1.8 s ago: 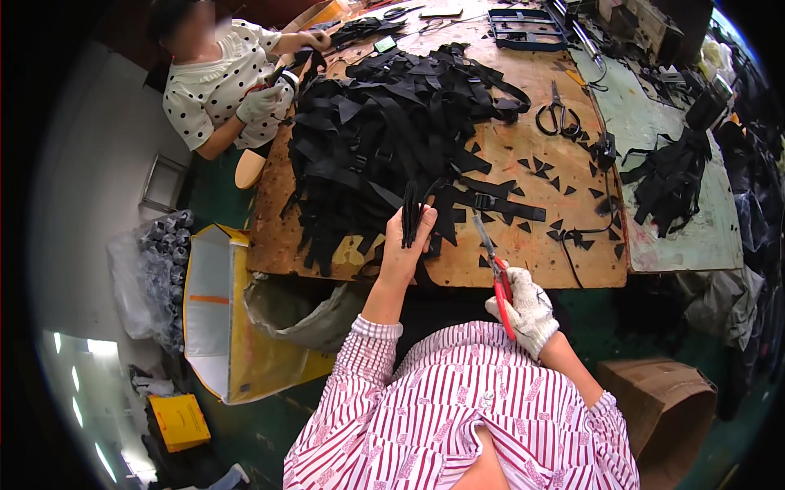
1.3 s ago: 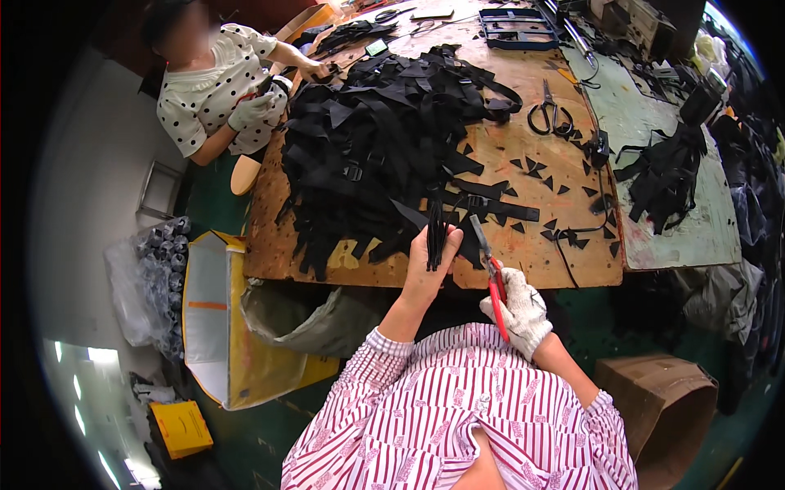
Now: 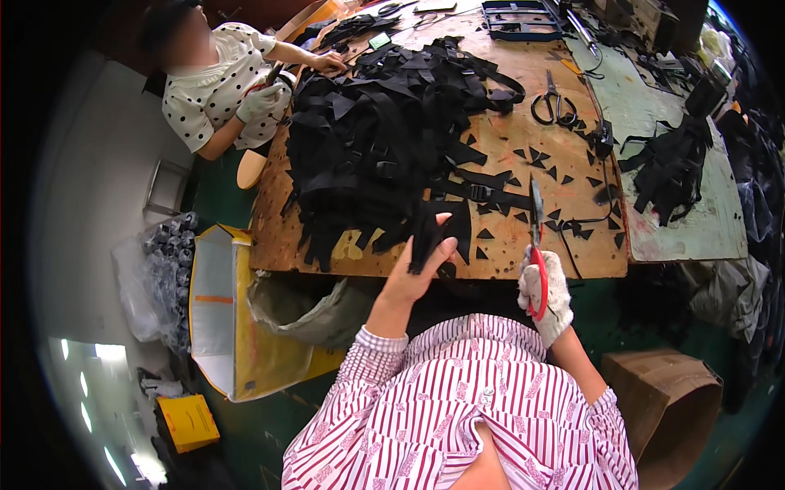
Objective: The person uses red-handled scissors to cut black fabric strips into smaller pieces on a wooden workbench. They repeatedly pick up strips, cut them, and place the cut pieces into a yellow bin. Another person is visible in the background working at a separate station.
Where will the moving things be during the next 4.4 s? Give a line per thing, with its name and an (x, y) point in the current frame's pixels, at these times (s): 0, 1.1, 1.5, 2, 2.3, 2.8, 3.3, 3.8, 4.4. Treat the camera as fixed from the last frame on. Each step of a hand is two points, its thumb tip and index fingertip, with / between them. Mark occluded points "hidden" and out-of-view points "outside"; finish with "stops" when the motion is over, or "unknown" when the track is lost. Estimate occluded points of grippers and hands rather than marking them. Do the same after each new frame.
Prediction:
red-handled scissors: (536, 249) (533, 256) (523, 255) (502, 263) (501, 264) (500, 263) (504, 259) (545, 246) (525, 253)
bundle of black fabric strips: (432, 235) (445, 221) (434, 209) (431, 226) (446, 240) (451, 243) (456, 247) (456, 268) (328, 245)
left hand: (454, 244)/(451, 222) (433, 219)/(434, 198) (449, 208)/(444, 201) (455, 223)/(453, 217) (470, 231)/(462, 236) (472, 234)/(466, 236) (475, 238)/(470, 241) (465, 253)/(459, 238) (345, 225)/(347, 228)
right hand: (522, 266)/(527, 259) (523, 271)/(527, 272) (519, 284)/(521, 271) (493, 302)/(510, 272) (493, 299)/(511, 268) (493, 298)/(507, 277) (494, 292)/(505, 277) (536, 262)/(536, 255) (520, 271)/(520, 265)

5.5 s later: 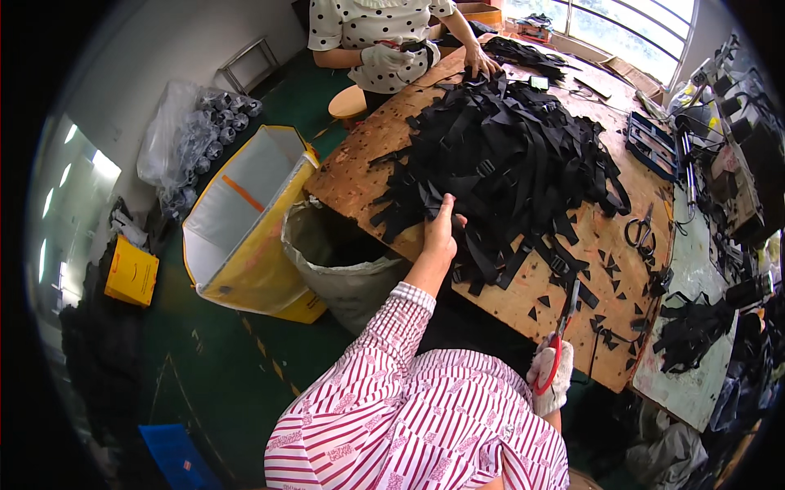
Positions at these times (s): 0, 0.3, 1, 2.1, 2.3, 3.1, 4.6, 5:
red-handled scissors: (559, 333) (558, 333) (559, 335) (540, 336) (536, 335) (537, 338) (556, 337) (580, 326)
bundle of black fabric strips: (432, 202) (413, 212) (437, 229) (491, 258) (494, 261) (509, 285) (514, 305) (534, 327)
left hand: (451, 196)/(448, 195) (438, 203)/(434, 209) (447, 217)/(453, 222) (514, 266)/(512, 267) (519, 269)/(515, 271) (521, 301)/(522, 286) (529, 308)/(526, 310) (538, 335)/(545, 321)
right hand: (549, 343)/(545, 344) (545, 350)/(543, 347) (551, 345)/(549, 343) (522, 361)/(536, 349) (523, 361)/(534, 347) (520, 360)/(535, 346) (533, 354)/(538, 347) (549, 338)/(573, 331)

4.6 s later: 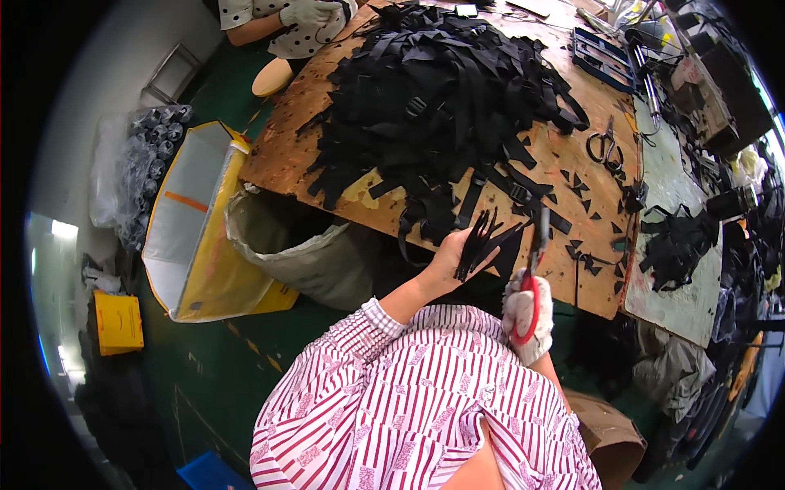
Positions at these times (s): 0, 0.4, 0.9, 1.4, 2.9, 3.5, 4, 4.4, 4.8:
red-handled scissors: (532, 272) (556, 257) (553, 247) (595, 270) (585, 272) (578, 274) (576, 278) (580, 281) (573, 278)
bundle of black fabric strips: (478, 247) (506, 267) (515, 260) (604, 180) (493, 140) (405, 152) (547, 185) (544, 183) (376, 94)
left hand: (495, 247)/(492, 251) (511, 274)/(516, 259) (513, 253)/(513, 231) (610, 173)/(610, 161) (492, 140)/(495, 113) (440, 159)/(440, 158) (538, 189)/(535, 176) (528, 180)/(528, 172) (412, 98)/(423, 93)
right hand: (511, 295)/(515, 285) (525, 275)/(549, 263) (523, 269)/(545, 255) (570, 279)/(584, 269) (560, 284)/(573, 275) (553, 288)/(567, 280) (551, 291)/(565, 285) (552, 293)/(566, 286) (545, 293)/(559, 285)

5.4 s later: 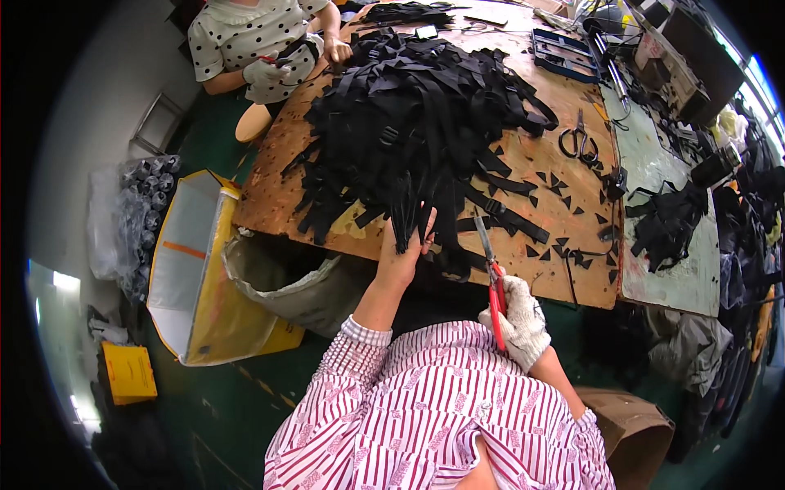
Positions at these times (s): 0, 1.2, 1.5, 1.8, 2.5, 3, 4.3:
red-handled scissors: (493, 269) (493, 273) (494, 275) (496, 279) (524, 267) (521, 251) (531, 224)
bundle of black fabric strips: (405, 217) (450, 248) (455, 256) (453, 256) (399, 242) (413, 236) (443, 252)
left hand: (430, 212)/(429, 211) (455, 236)/(462, 239) (461, 252)/(470, 239) (457, 257)/(465, 240) (420, 249)/(415, 222) (419, 226)/(420, 223) (461, 261)/(463, 252)
right hand: (481, 316)/(502, 284) (483, 309)/(490, 292) (489, 308)/(491, 292) (489, 313)/(490, 302) (513, 288)/(510, 281) (500, 277)/(505, 272) (502, 261)/(521, 238)

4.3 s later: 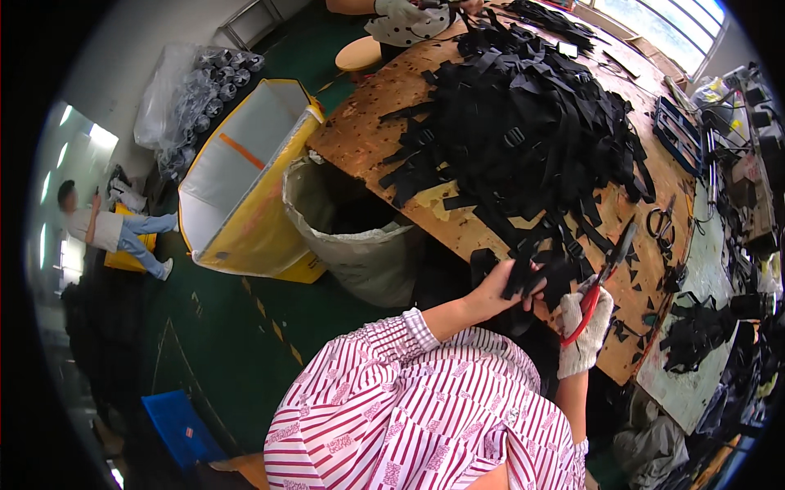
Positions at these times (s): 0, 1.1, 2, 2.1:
red-handled scissors: (600, 281) (548, 301) (583, 298) (583, 297)
bundle of black fabric strips: (521, 272) (510, 259) (509, 282) (512, 287)
left hand: (535, 288)/(539, 280) (535, 270)/(525, 277) (520, 301)/(529, 295) (523, 305)/(532, 295)
right hand: (561, 301)/(585, 288) (523, 336)/(541, 321) (552, 314)/(567, 308) (552, 314)/(568, 307)

